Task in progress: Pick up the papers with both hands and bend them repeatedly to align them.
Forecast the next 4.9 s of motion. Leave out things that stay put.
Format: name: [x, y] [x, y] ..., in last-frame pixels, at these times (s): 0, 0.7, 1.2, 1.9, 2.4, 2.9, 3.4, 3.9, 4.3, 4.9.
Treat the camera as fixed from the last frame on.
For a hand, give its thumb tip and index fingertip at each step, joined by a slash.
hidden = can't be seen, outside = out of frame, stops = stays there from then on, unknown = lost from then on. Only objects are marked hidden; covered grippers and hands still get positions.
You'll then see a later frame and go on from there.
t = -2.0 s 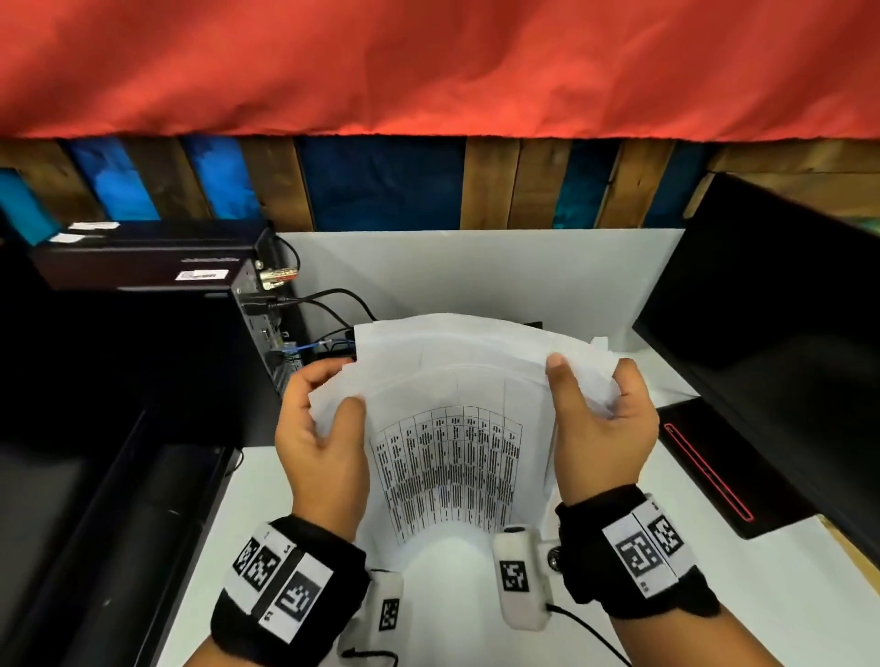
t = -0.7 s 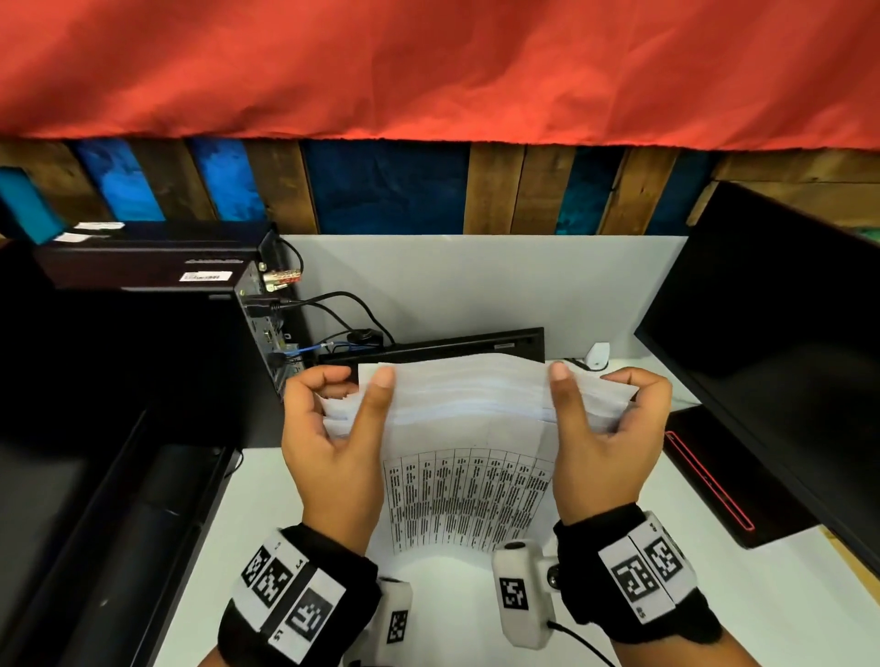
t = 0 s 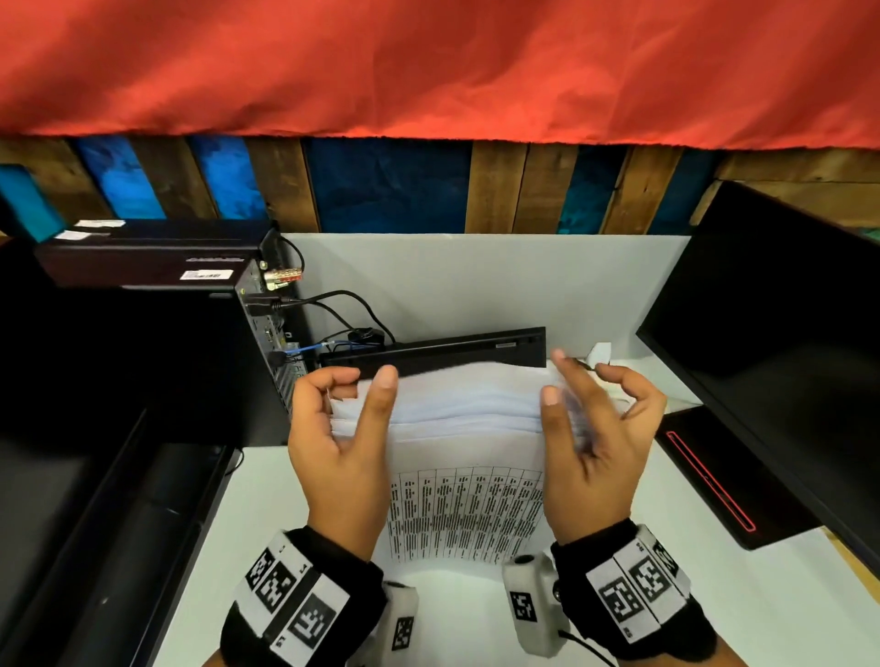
stack of printed white papers: [465, 468] [455, 483] [460, 472] [463, 486] [449, 423] [454, 413] [443, 464] [441, 453] stops
left hand: [381, 375]/[361, 373] [355, 383]/[352, 382] [372, 372]/[362, 373] [423, 470]/[396, 400] [385, 420]/[384, 385] [409, 466]/[394, 435] [383, 382]/[353, 372] [360, 374]/[344, 373] [373, 372]/[360, 378] [371, 373]/[363, 382]
right hand: [554, 391]/[563, 357] [524, 419]/[535, 394] [531, 413]/[544, 383] [518, 457]/[583, 377] [500, 505]/[506, 458] [491, 475]/[506, 456] [504, 422]/[563, 356] [490, 431]/[515, 386] [487, 427]/[515, 377] [515, 403]/[526, 374]

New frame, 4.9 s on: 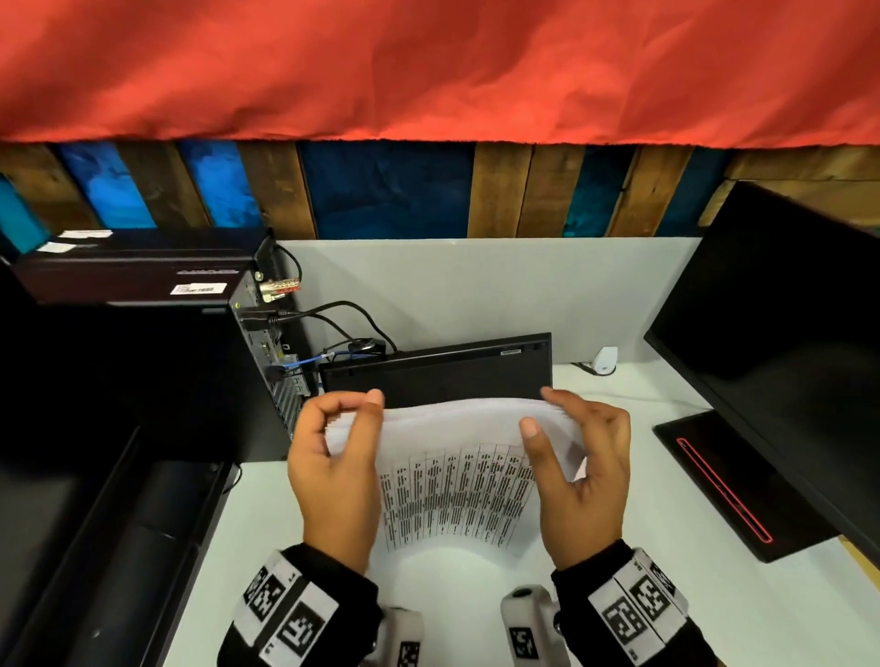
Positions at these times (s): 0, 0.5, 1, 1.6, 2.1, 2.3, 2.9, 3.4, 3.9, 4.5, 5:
stack of printed white papers: [454, 477] [466, 462] [461, 470] [460, 475] [461, 470] [460, 451] [458, 405] [452, 471] [443, 479] [444, 472] [455, 472]
left hand: [376, 396]/[368, 405] [418, 416]/[384, 362] [414, 429]/[399, 390] [406, 455]/[353, 381] [394, 432]/[390, 398] [402, 495]/[404, 443] [400, 492]/[399, 475] [410, 444]/[372, 402] [367, 394]/[361, 392] [371, 391]/[354, 373] [366, 385]/[364, 387]
right hand: [532, 428]/[542, 396] [513, 430]/[529, 383] [514, 437]/[536, 399] [508, 444]/[548, 393] [510, 518]/[523, 470] [514, 507]/[508, 467] [493, 502]/[496, 495] [508, 450]/[556, 388] [500, 451]/[518, 410] [505, 446]/[533, 398] [548, 388]/[577, 386]

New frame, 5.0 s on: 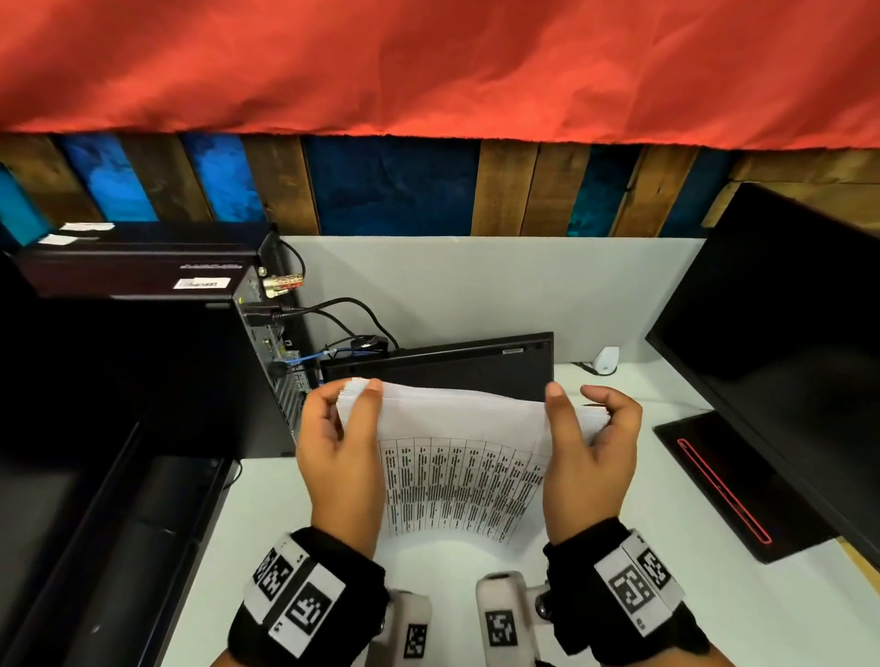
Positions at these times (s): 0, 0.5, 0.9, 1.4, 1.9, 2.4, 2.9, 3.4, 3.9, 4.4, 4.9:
stack of printed white papers: [461, 470] [463, 461] [461, 471] [464, 455] [469, 447] [467, 454] [465, 465] [468, 468] [474, 457] [469, 464] [463, 462]
left hand: [371, 382]/[369, 384] [384, 378]/[377, 375] [369, 381]/[376, 381] [417, 437]/[379, 385] [434, 421]/[428, 381] [424, 423]/[404, 374] [409, 452]/[377, 379] [413, 476]/[403, 419] [425, 461]/[424, 431] [434, 421]/[387, 375] [389, 384]/[392, 384]
right hand: [555, 387]/[583, 386] [532, 382]/[577, 379] [553, 383]/[578, 390] [547, 421]/[577, 388] [514, 429]/[539, 384] [517, 432]/[554, 391] [517, 450]/[612, 388] [527, 437]/[577, 390] [522, 454]/[537, 424] [531, 425]/[585, 372] [517, 440]/[549, 398]

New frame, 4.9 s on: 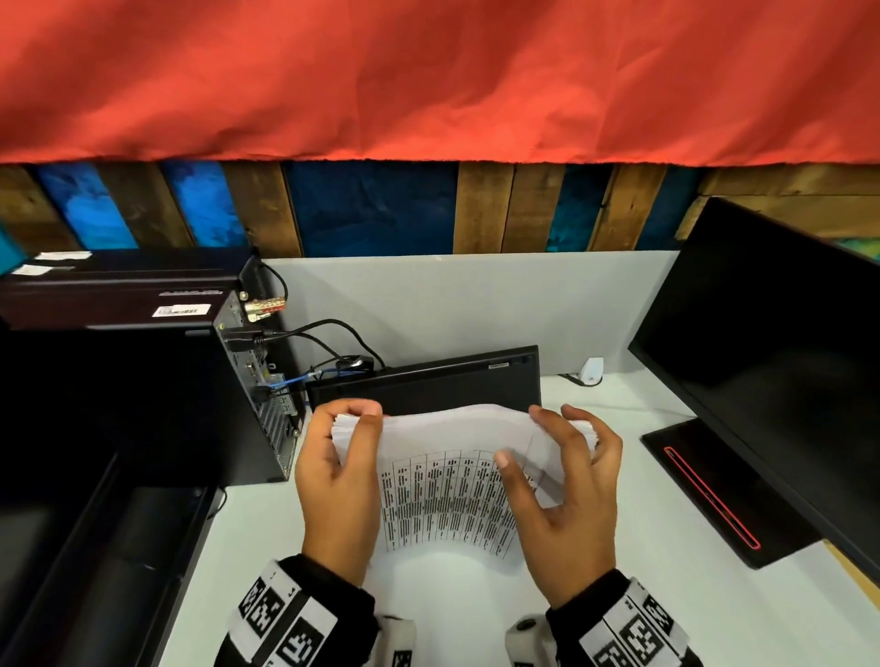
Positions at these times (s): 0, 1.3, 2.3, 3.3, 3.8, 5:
stack of printed white papers: [448, 483] [461, 460] [460, 496] [443, 486] [438, 495] [451, 476]
left hand: [372, 407]/[375, 406] [424, 441]/[355, 371] [404, 488]/[411, 464] [366, 404]/[364, 410] [344, 407]/[361, 412] [392, 505]/[390, 466]
right hand: [502, 458]/[532, 415] [505, 439]/[538, 389] [496, 532]/[505, 482] [502, 457]/[531, 405] [498, 462]/[538, 413] [499, 500]/[514, 467]

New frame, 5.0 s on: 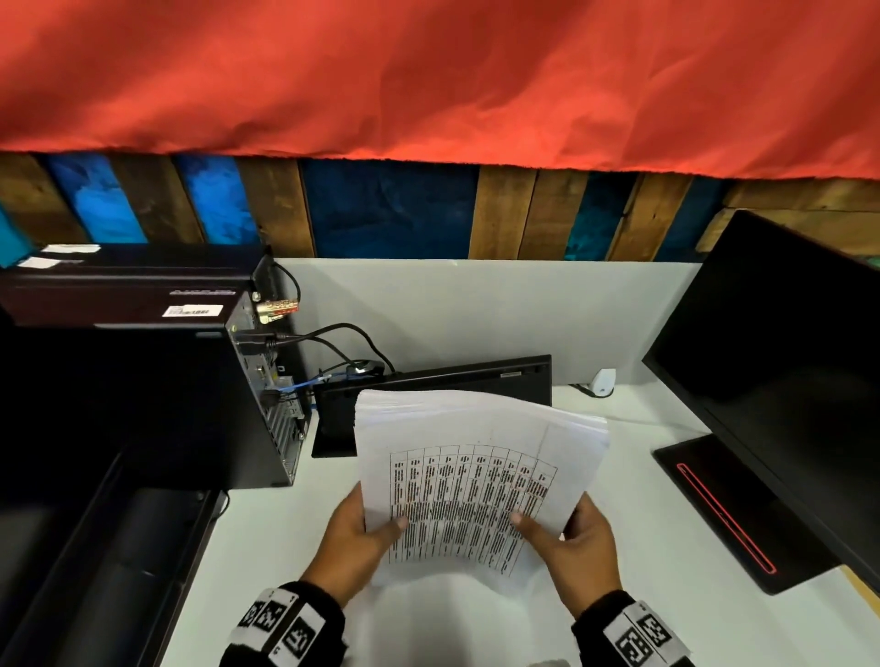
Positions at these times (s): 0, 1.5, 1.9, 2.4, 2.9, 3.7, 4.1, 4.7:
stack of printed white papers: [465, 491] [469, 533] [454, 532] [445, 529] [452, 541] [452, 548] [448, 536] [456, 531]
left hand: [403, 519]/[402, 477] [395, 479]/[400, 456] [339, 507]/[339, 481] [363, 541]/[350, 514] [350, 513]/[336, 492] [319, 493]/[327, 492] [376, 576]/[350, 515] [362, 564]/[356, 532]
right hand: [515, 518]/[532, 485] [527, 527]/[538, 497] [558, 535]/[558, 497] [530, 556]/[545, 535] [546, 534]/[597, 466] [539, 535]/[565, 488] [544, 524]/[558, 486] [534, 543]/[551, 516]

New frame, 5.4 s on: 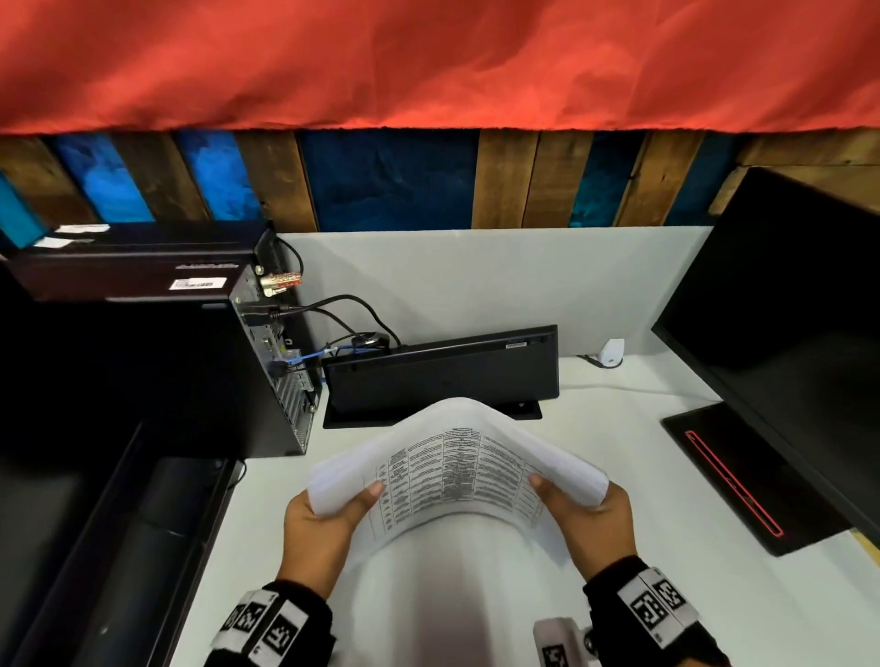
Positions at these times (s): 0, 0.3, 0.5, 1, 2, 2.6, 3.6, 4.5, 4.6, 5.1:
stack of printed white papers: [458, 461] [455, 489] [456, 490] [452, 487] [461, 484] [458, 513] [455, 512] [525, 460] [524, 475] [543, 474]
left hand: [379, 492]/[369, 473] [348, 457]/[340, 446] [322, 446]/[339, 438] [321, 445]/[337, 437] [385, 515]/[374, 478] [373, 532]/[364, 485] [371, 502]/[368, 475] [468, 481]/[463, 443] [481, 481]/[453, 432] [495, 444]/[419, 369]
right hand: [531, 481]/[542, 462] [553, 482]/[565, 451] [563, 476]/[566, 459] [562, 478]/[560, 461] [557, 490]/[595, 446] [541, 532]/[555, 496] [566, 504]/[563, 486] [591, 490]/[592, 458] [578, 486]/[596, 453] [594, 454]/[666, 402]

